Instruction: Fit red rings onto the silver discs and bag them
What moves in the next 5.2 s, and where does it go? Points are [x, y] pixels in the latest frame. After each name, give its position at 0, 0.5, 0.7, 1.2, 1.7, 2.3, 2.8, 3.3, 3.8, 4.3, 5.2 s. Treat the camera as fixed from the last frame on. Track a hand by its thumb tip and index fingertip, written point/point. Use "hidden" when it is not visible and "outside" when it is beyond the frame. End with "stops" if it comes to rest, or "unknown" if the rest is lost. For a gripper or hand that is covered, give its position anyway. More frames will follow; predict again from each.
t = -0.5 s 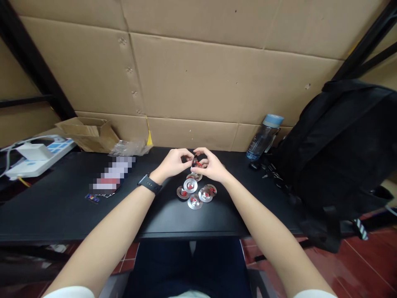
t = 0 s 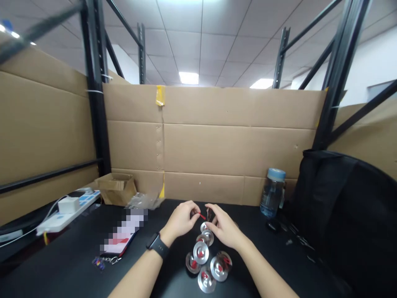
silver disc: [207, 214] [231, 218] [231, 223] [232, 225] [230, 228] hidden hidden hidden hidden hidden hidden
silver disc: [201, 252] [201, 252] [201, 252] [201, 252] [201, 256] [199, 258] [197, 255] [196, 232] [203, 221] [202, 217] [204, 216]
red elastic loop: [202, 216] [185, 215] [180, 220] hidden hidden hidden hidden hidden hidden hidden hidden
red elastic loop: [201, 253] [201, 253] [201, 253] [201, 253] [201, 256] [199, 253] [197, 240] [196, 228] [202, 221] [202, 218] [203, 217]
left hand: [198, 216]/[200, 216] [179, 214]/[181, 214] [176, 219]/[178, 220] [173, 220]/[175, 222] [205, 251]/[209, 251] [198, 261]/[202, 259] [199, 255]/[200, 257] [199, 226]/[199, 227] [202, 213]/[202, 215] [202, 210]/[202, 213] [200, 210]/[200, 212]
right hand: [208, 226]/[205, 208] [233, 226]/[227, 212] [233, 232]/[228, 218] [233, 235]/[228, 222] [225, 221]/[225, 214] [210, 235]/[207, 227] [212, 229]/[206, 227] [208, 246]/[202, 224] [203, 236]/[201, 212] [201, 230]/[202, 208] [203, 224]/[203, 209]

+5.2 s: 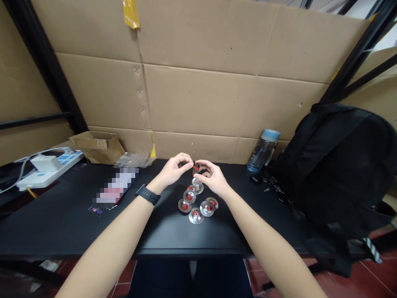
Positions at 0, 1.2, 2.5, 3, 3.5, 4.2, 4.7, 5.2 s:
silver disc: [197, 167] [219, 177] hidden hidden hidden hidden hidden hidden
silver disc: [190, 196] [190, 196] [194, 182] [197, 171] [196, 167] [198, 173] [200, 171] [219, 176]
red elastic loop: [195, 168] [168, 174] hidden hidden hidden hidden hidden hidden
red elastic loop: [190, 198] [190, 198] [190, 180] [197, 165] [196, 167] [196, 172] [192, 171] [170, 173]
left hand: [193, 164]/[192, 166] [169, 174]/[171, 176] [182, 179]/[188, 170] [198, 176]/[198, 176] [199, 171]/[199, 167] [194, 174]/[198, 173] [191, 171]/[193, 172] [174, 173]/[172, 174]
right hand: [195, 176]/[196, 164] [218, 183]/[218, 177] [196, 182]/[195, 182] [198, 170]/[199, 170] [197, 171]/[197, 169] [195, 181]/[194, 168] [200, 180]/[196, 167] [220, 182]/[215, 172]

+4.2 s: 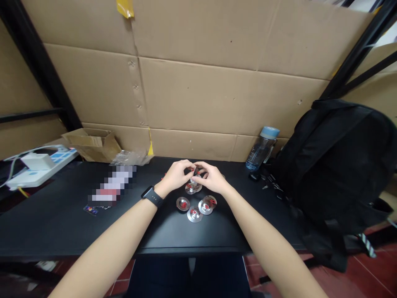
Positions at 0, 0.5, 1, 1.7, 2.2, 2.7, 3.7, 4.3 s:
silver disc: [196, 171] [199, 169] [218, 173] [219, 176] [219, 177] [219, 179] hidden hidden
silver disc: [183, 204] [183, 204] [183, 204] [183, 204] [183, 205] [182, 204] [195, 172] [201, 166]
red elastic loop: [194, 170] [190, 169] [168, 171] hidden hidden hidden hidden hidden
red elastic loop: [184, 204] [184, 204] [184, 204] [184, 204] [184, 205] [182, 203] [193, 170] [197, 167]
left hand: [193, 172]/[197, 171] [190, 169]/[191, 170] [172, 171]/[171, 172] [173, 170]/[174, 170] [185, 205]/[187, 201] [183, 203]/[183, 203] [195, 170]/[195, 168] [193, 166]/[193, 166]
right hand: [194, 179]/[193, 166] [198, 178]/[195, 165] [218, 180]/[214, 170] [219, 181]/[218, 176] [220, 181]/[219, 176] [217, 176]/[216, 172] [191, 180]/[191, 167] [197, 174]/[200, 164]

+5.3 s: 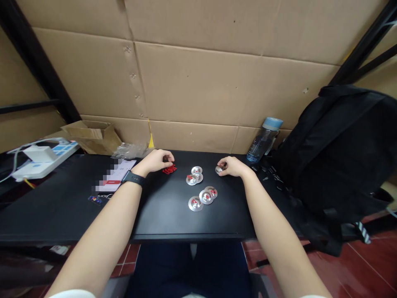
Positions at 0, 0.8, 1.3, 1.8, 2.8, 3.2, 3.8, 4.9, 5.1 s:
silver disc: [195, 204] [195, 203] [197, 171] [197, 163] [199, 164] [219, 163] [219, 170] hidden hidden
red elastic loop: [195, 202] [195, 201] [197, 169] [195, 159] [193, 164] [172, 165] [171, 168] hidden hidden
red elastic loop: [190, 178] [190, 178] [190, 178] [190, 178] [190, 178] [190, 178] [190, 178] [194, 169] [195, 171]
left hand: [173, 165]/[172, 163] [196, 200]/[199, 202] [194, 170]/[198, 170] [193, 159]/[194, 158] [191, 168]/[193, 166] [169, 165]/[173, 165] [167, 167]/[170, 167] [193, 169]/[195, 170] [195, 169]/[197, 171]
right hand: [220, 175]/[218, 167] [211, 169]/[208, 162] [195, 182]/[192, 171] [197, 174]/[196, 160] [196, 174]/[197, 161] [217, 169]/[220, 162] [219, 175]/[220, 169] [196, 183]/[195, 173] [195, 183]/[197, 176]

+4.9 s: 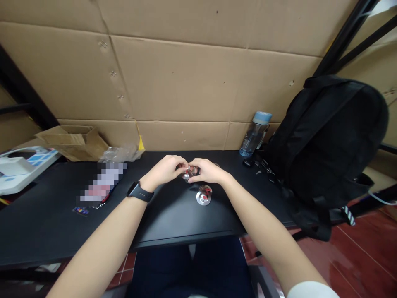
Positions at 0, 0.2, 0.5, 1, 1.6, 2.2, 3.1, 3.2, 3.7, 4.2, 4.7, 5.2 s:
silver disc: [187, 172] [188, 173] [188, 171] [191, 159] [187, 162] [191, 164] [211, 165] [212, 165] [213, 167] [213, 169] hidden hidden
silver disc: [190, 177] [190, 177] [190, 177] [190, 177] [190, 177] [190, 177] [190, 177] [190, 177] [192, 178] [191, 176] [189, 162] [199, 159]
red elastic loop: [186, 169] [188, 171] [188, 169] [189, 158] [186, 163] [180, 167] [162, 166] hidden hidden hidden hidden hidden
red elastic loop: hidden hidden hidden [190, 177] [190, 177] [190, 177] [190, 177] [190, 177] [191, 178] [191, 176] [188, 162] [181, 160]
left hand: [185, 169]/[187, 170] [187, 168]/[190, 170] [189, 168]/[192, 170] [189, 162]/[188, 159] [185, 168]/[185, 167] [172, 169]/[177, 168] [161, 163]/[163, 164] [163, 162]/[166, 162] [190, 177]/[192, 183] [189, 175]/[193, 176] [186, 166]/[189, 160] [177, 161]/[178, 155]
right hand: [189, 183]/[188, 172] [189, 183]/[190, 175] [188, 183]/[188, 172] [189, 172]/[190, 156] [187, 174]/[186, 159] [190, 173]/[188, 160] [212, 172]/[213, 165] [212, 172]/[213, 165] [215, 174]/[213, 164] [209, 162]/[205, 159] [187, 173]/[186, 159] [198, 167]/[195, 155]

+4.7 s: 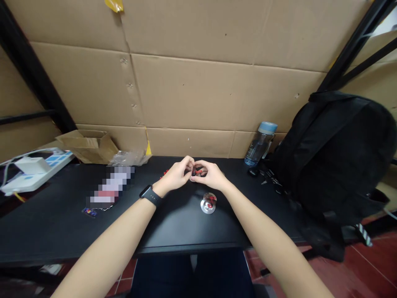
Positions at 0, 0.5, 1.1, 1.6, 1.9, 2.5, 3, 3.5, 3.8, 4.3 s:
silver disc: [195, 170] [204, 167] [218, 173] [218, 175] [218, 174] hidden hidden hidden hidden hidden
silver disc: [195, 177] [195, 177] [195, 177] [195, 177] [196, 176] [192, 173] [195, 168] [217, 169] [217, 172] [218, 174]
red elastic loop: [194, 170] [186, 167] [166, 174] hidden hidden hidden hidden hidden hidden hidden
red elastic loop: [194, 178] [194, 178] [194, 178] [194, 178] [195, 177] [195, 180] [192, 168] [165, 170] [166, 173] hidden
left hand: [191, 174]/[194, 168] [182, 168]/[184, 162] [164, 171]/[166, 166] [175, 170]/[179, 170] [194, 179]/[198, 182] [191, 175]/[194, 176] [191, 167]/[190, 163] [165, 174]/[163, 168] stops
right hand: [193, 180]/[191, 167] [203, 175]/[200, 162] [218, 177]/[217, 171] [219, 181]/[216, 172] [214, 176]/[213, 167] [198, 189]/[195, 164] [193, 178]/[194, 166] [216, 176]/[215, 169] [218, 181]/[216, 171] [219, 182]/[215, 172]

